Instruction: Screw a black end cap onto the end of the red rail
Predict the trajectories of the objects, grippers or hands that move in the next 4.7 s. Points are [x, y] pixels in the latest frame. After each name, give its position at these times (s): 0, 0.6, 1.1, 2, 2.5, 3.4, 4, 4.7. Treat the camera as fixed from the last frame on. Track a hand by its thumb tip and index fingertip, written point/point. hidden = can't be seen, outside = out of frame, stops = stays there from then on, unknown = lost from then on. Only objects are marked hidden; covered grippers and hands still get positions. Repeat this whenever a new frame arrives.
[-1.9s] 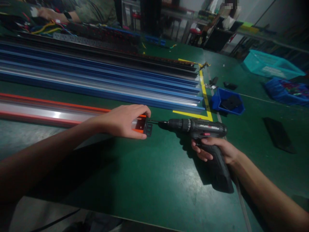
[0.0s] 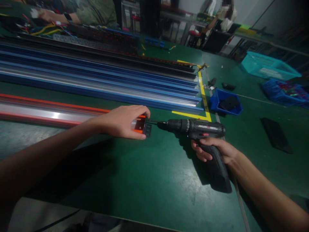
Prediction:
left hand: [144, 137]/[147, 120] [144, 136]/[147, 120] [144, 136]/[147, 119] [144, 136]/[147, 119] [144, 136]/[147, 119] [144, 136]/[147, 119] [144, 136]/[147, 119] [148, 122]/[147, 120]

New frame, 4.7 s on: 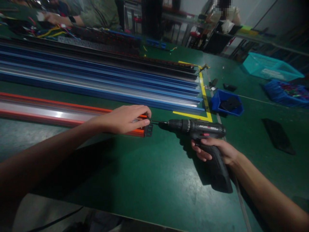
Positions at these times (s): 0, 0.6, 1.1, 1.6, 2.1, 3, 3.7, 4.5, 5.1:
right hand: [201, 141]/[194, 144] [201, 141]/[194, 145] [201, 142]/[194, 145] [202, 143]/[193, 145] [202, 145]/[188, 140] [205, 146]/[190, 135] [203, 144]/[191, 137] [202, 142]/[193, 138] [202, 143]/[189, 137]

